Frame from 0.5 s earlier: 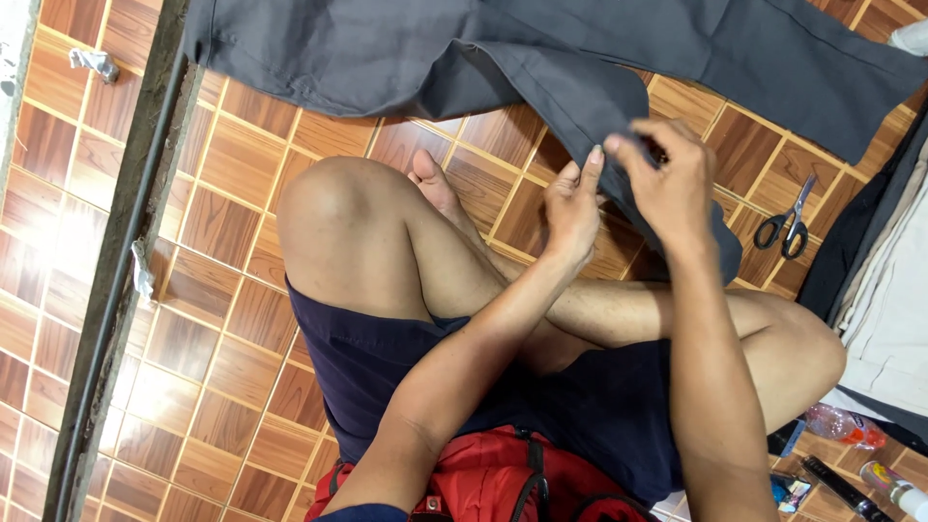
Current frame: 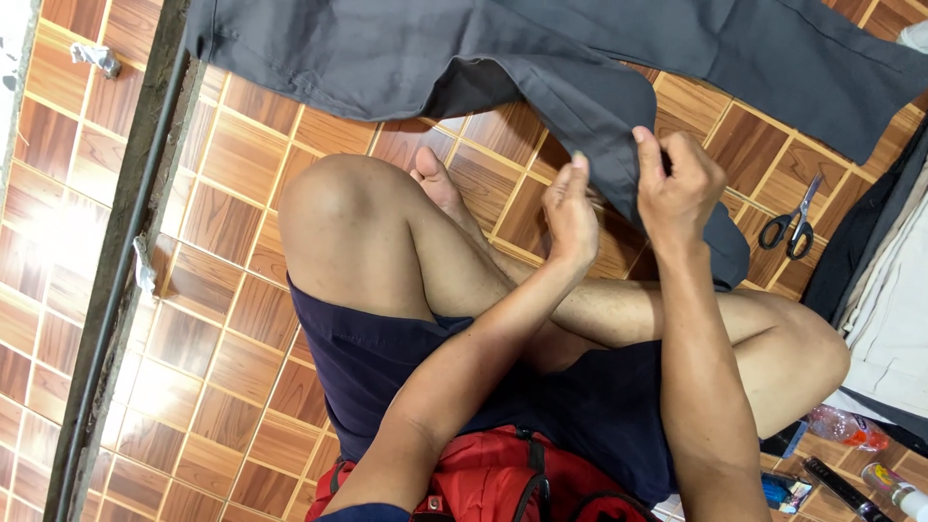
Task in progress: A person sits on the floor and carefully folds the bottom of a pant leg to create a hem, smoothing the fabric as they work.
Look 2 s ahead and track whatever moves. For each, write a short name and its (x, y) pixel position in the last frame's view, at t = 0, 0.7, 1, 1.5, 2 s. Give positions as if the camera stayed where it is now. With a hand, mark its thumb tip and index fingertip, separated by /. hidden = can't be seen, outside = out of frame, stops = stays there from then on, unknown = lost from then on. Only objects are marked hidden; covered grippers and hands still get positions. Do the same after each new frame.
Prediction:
dark gray trousers: (563, 65) (554, 76) (553, 77) (549, 77) (542, 73)
left hand: (580, 158)/(599, 169) (608, 166)/(617, 172) (607, 163)/(603, 178) (590, 137)/(571, 137) (566, 135)/(566, 143)
right hand: (647, 129)/(653, 161) (637, 148)/(671, 121) (644, 131)/(643, 145) (647, 140)/(649, 156) (593, 140)/(596, 120)

